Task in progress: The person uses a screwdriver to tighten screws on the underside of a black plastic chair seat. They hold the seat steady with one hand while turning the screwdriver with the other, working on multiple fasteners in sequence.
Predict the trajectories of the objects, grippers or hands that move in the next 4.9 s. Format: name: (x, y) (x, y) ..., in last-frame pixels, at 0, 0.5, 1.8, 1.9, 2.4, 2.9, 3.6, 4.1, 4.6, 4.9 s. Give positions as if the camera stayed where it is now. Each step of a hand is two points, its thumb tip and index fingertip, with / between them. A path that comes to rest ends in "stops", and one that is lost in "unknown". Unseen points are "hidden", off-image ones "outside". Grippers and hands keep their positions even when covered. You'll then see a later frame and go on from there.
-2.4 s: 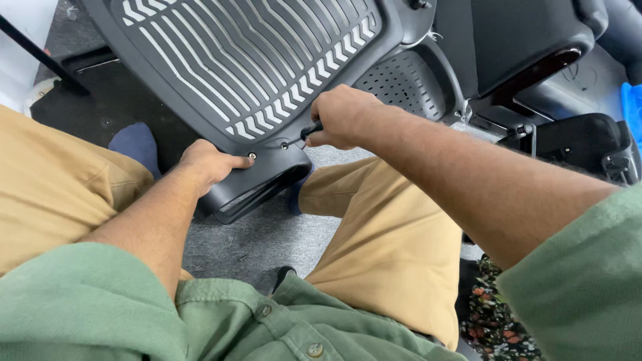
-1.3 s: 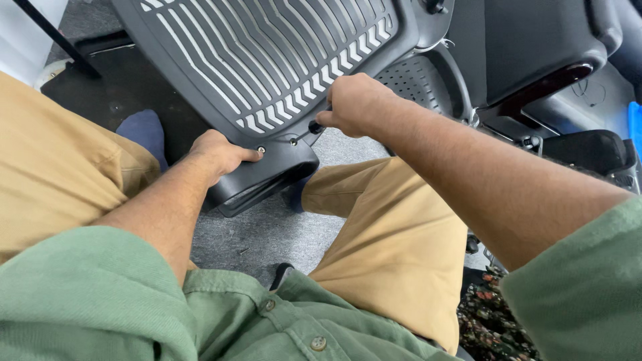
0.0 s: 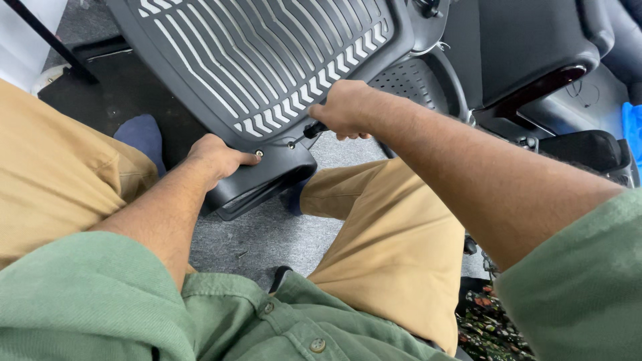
black-handled screwdriver: (314, 129) (313, 130) (308, 130) (310, 129) (304, 134) (322, 132) (305, 141) (316, 139) stops
right hand: (311, 112)/(343, 131) (317, 126)/(330, 112) (325, 142)/(316, 121) (323, 139)/(315, 119) (305, 134)/(328, 120) (323, 123)/(352, 136) (306, 149)/(326, 142) (316, 130)/(348, 149) (315, 128)/(340, 146) (316, 129)/(336, 139)

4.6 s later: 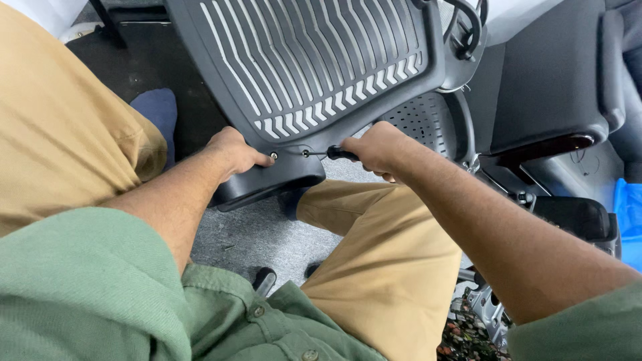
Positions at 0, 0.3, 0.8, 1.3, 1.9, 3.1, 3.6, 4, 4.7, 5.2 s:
black-handled screwdriver: (338, 152) (339, 152) (338, 154) (345, 159) (339, 162) (323, 169) (315, 165) (314, 164) (310, 158) (310, 155)
right hand: (342, 144)/(363, 167) (342, 145)/(359, 158) (344, 150)/(360, 148) (352, 164)/(360, 158) (341, 172)/(351, 166) (331, 179)/(337, 175) (323, 170)/(337, 166) (323, 169)/(337, 169) (319, 172)/(326, 159) (322, 153)/(342, 145)

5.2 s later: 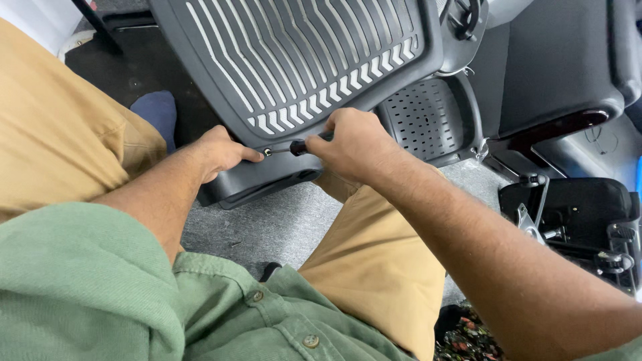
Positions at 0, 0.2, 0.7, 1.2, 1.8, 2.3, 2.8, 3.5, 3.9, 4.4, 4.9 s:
right hand: (311, 144)/(333, 136) (310, 144)/(325, 144) (311, 152)/(320, 140) (311, 148)/(323, 137) (314, 150)/(332, 149) (318, 166)/(311, 145) (319, 141)/(340, 141) (317, 154)/(336, 144) (318, 154)/(329, 136) (309, 133)/(328, 141) (311, 143)/(325, 138)

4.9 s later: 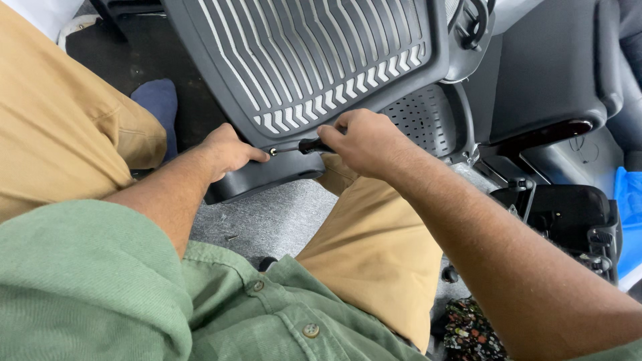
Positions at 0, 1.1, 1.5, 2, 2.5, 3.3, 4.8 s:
right hand: (319, 140)/(332, 135) (331, 139)/(335, 128) (332, 127)/(343, 134) (328, 126)/(339, 128) (331, 145)/(339, 131) stops

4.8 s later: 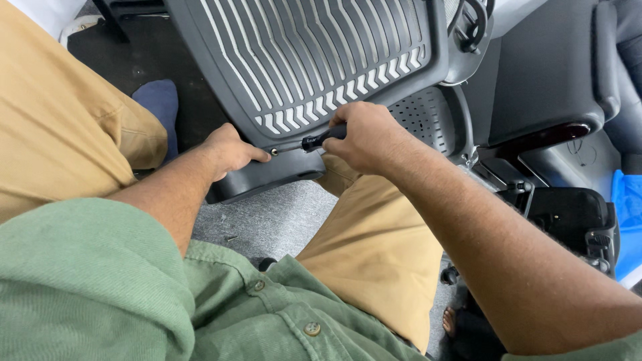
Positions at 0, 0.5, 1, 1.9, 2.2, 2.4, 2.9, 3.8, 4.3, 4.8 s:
left hand: (269, 160)/(246, 143) (269, 161)/(249, 146) (269, 161)/(249, 146) (268, 161)/(248, 146) (269, 161)/(247, 145) (269, 161)/(248, 146) (268, 161)/(247, 146) (269, 161)/(250, 148) (269, 156)/(262, 143) (270, 155)/(259, 144)
right hand: (330, 147)/(339, 133) (329, 143)/(340, 130) (325, 135)/(340, 137) (326, 132)/(331, 128) (321, 131)/(340, 136) (319, 119)/(340, 147) (328, 155)/(336, 130) (323, 134)/(336, 137) (321, 121)/(333, 123) (318, 129)/(336, 132)

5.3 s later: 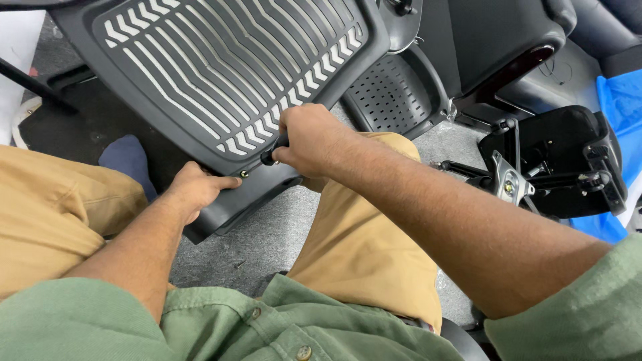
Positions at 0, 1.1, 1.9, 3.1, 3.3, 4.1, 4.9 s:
left hand: (239, 183)/(228, 175) (235, 180)/(214, 171) (233, 180)/(216, 172) (233, 179)/(211, 172) stops
right hand: (275, 157)/(287, 137) (277, 147)/(288, 144) (276, 147)/(282, 138) (275, 158)/(271, 141) (282, 160)/(267, 146) (284, 159)/(271, 140) (277, 158)/(273, 139)

